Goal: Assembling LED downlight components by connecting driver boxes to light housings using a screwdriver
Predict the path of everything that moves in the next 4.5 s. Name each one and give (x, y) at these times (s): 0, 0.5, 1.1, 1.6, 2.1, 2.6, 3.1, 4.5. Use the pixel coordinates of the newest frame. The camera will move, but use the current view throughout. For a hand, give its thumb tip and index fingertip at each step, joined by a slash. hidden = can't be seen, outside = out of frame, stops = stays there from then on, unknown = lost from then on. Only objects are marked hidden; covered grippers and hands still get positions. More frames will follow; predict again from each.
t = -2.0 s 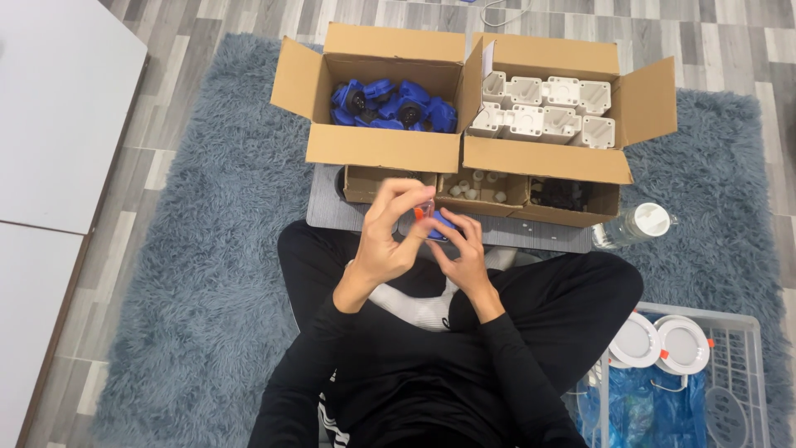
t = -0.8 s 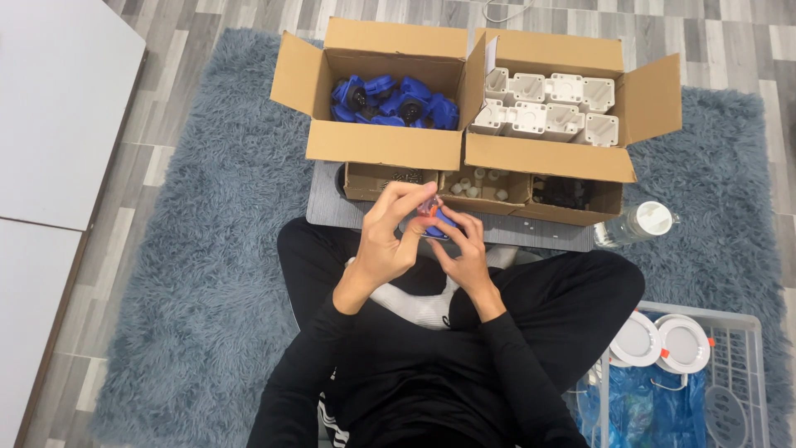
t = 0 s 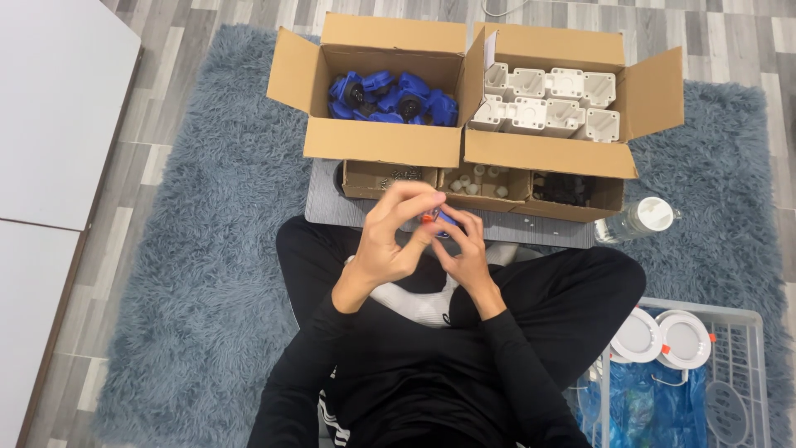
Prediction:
orange-handled screwdriver: (428, 218) (427, 213) (415, 210) (450, 348) (456, 377) (442, 368) stops
assembled white box with blue cap: (442, 224) (441, 221) (437, 224) (434, 225) (435, 224) (447, 258) (434, 293) (443, 290)
left hand: (441, 225)/(446, 195) (446, 225)/(443, 183) (436, 217)/(426, 175) (453, 365)/(487, 344) (456, 389)/(471, 369) (406, 267)/(426, 269) (417, 278)/(432, 266) (436, 316)/(440, 274)
right hand: (429, 236)/(433, 219) (429, 237)/(434, 220) (429, 237)/(433, 217) (429, 242)/(431, 219) (426, 242)/(441, 205) (436, 279)/(459, 233) (438, 315)/(440, 274) (444, 302)/(449, 265)

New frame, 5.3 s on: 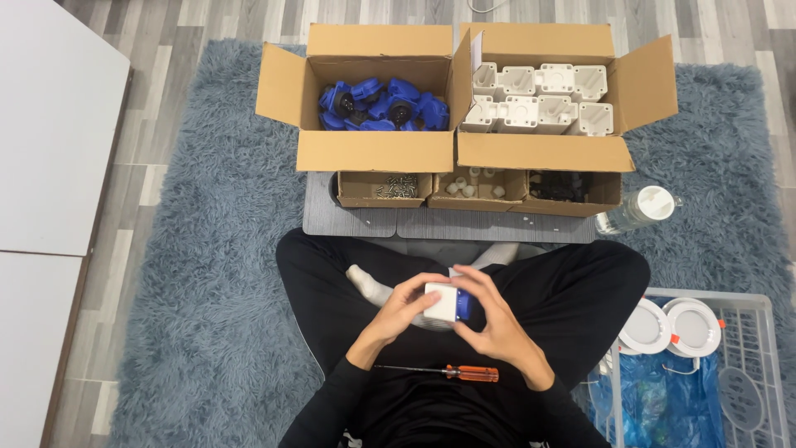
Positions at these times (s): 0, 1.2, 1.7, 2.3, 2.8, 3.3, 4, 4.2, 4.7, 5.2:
assembled white box with blue cap: (445, 304) (450, 303) (479, 292) (458, 287) (455, 299) (441, 314) (446, 320) (473, 315) (747, 369) (737, 437)
left hand: (439, 297)/(447, 281) (438, 288)/(449, 282) (465, 351)/(472, 299) (481, 337)/(493, 323) (483, 339)/(494, 314) (460, 348)/(472, 329) (478, 347)/(485, 336) (479, 349)/(485, 340) (467, 284)/(462, 281) (498, 252)/(501, 236)
right hand: (448, 321)/(448, 279) (452, 322)/(455, 287) (465, 308)/(483, 275) (444, 303)/(467, 271) (440, 318)/(461, 285) (438, 341)/(443, 300) (444, 344)/(447, 306) (470, 340)/(477, 300) (727, 384)/(783, 370) (720, 435)/(747, 425)

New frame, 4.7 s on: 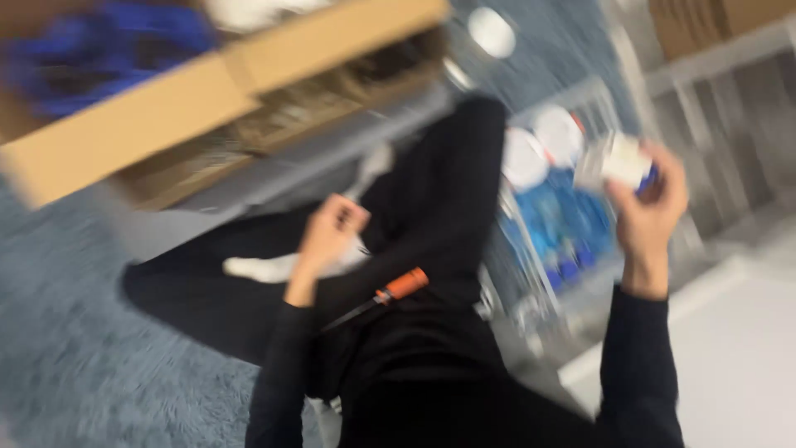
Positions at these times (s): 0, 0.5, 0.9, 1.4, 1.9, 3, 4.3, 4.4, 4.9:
assembled white box with blue cap: (618, 165) (646, 211) (598, 242) (575, 257) hidden hidden hidden hidden hidden
blue cap with black terminal core: (102, 66) (102, 66) (102, 66) (102, 66) (102, 66) (129, 44) (266, 190) (264, 190) (274, 172)
left hand: (362, 217)/(355, 218) (377, 166)/(373, 147) (366, 182)/(371, 170) (364, 191)/(369, 173) (357, 234)/(352, 212) (152, 54)/(127, 32) (302, 211)/(279, 155) (309, 206)/(283, 155) (312, 181)/(280, 151)
right hand: (608, 186)/(644, 152) (619, 220)/(635, 201) (589, 244)/(601, 231) (564, 234)/(581, 221) (516, 139)/(514, 122) (448, 127)/(484, 94) stops

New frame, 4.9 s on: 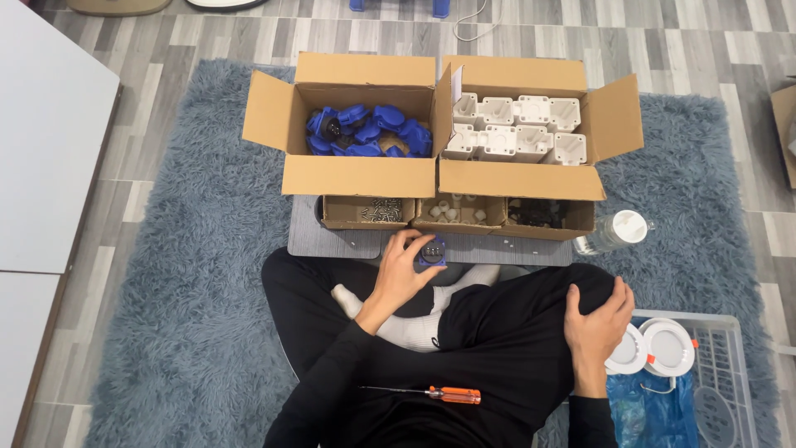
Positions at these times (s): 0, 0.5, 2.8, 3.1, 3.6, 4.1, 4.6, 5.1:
right hand: (569, 286)/(619, 276) (570, 287)/(620, 277) (569, 285)/(617, 273) (583, 293)/(626, 282) (602, 275)/(615, 261) (534, 210)/(539, 206) (525, 182)/(536, 173) (534, 204)/(538, 193)

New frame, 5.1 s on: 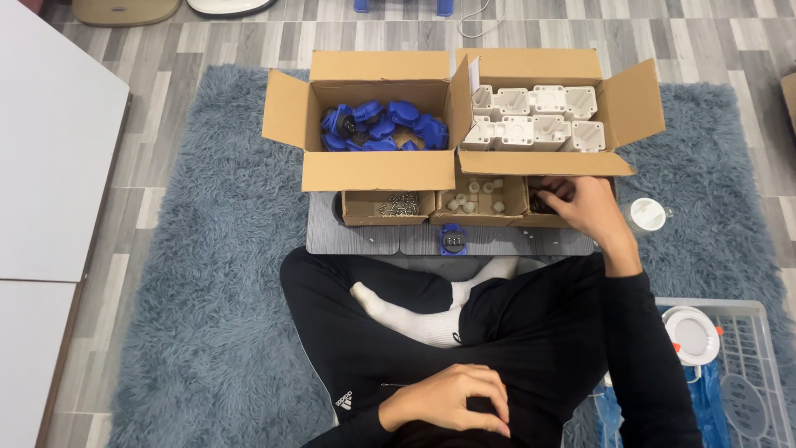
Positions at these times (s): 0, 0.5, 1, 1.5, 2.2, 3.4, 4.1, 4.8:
thin black gasket: hidden (541, 231) (458, 306) (463, 297) (449, 230) (453, 236) (453, 241) (443, 235)
left hand: (502, 433)/(499, 421) (475, 360)/(473, 353) (450, 310)/(452, 304) (451, 304)/(452, 302) (442, 240)/(445, 240) (441, 243)/(447, 244) (441, 254)/(441, 254) (447, 252)/(429, 220)
right hand: (546, 198)/(549, 187) (557, 239)/(563, 218) (470, 306)/(467, 303) (474, 307)/(475, 301) (463, 238)/(462, 236) (465, 241)/(463, 240) (469, 250)/(468, 251) (455, 246)/(454, 245)

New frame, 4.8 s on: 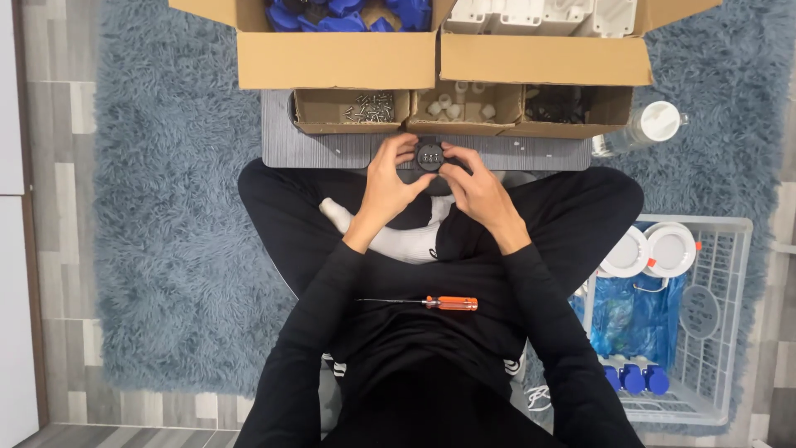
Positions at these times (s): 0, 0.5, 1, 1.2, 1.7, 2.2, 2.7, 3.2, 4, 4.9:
blue cap with black terminal core: (429, 157) (432, 162) (425, 198) (422, 211) (428, 219) (427, 228) (427, 219) (415, 225) (400, 217) (425, 235)
thin black gasket: (429, 157) (432, 166) (423, 206) (419, 219) (426, 228) (426, 237) (425, 229) (414, 233) (388, 223) (429, 241)
white plastic housing: (468, 15) (468, 15) (468, 15) (468, 15) (468, 15) (468, 15) (468, 15) (468, 15) (487, 9) (476, 231)
left hand: (433, 176)/(414, 136) (435, 185)/(419, 146) (426, 223)/(411, 189) (420, 235)/(412, 202) (423, 247)/(420, 216) (413, 234)/(416, 227) (425, 252)/(419, 202) (410, 247)/(404, 204) (371, 228)/(380, 194) (424, 266)/(423, 220)
right hand: (443, 172)/(441, 170) (446, 183)/(445, 179) (445, 203)/(440, 195) (441, 209)/(437, 205) (443, 217)/(444, 208) (441, 228)/(441, 221) (443, 222)/(445, 216) (429, 224)/(433, 221) (471, 39)/outside (495, 212)/(467, 206)

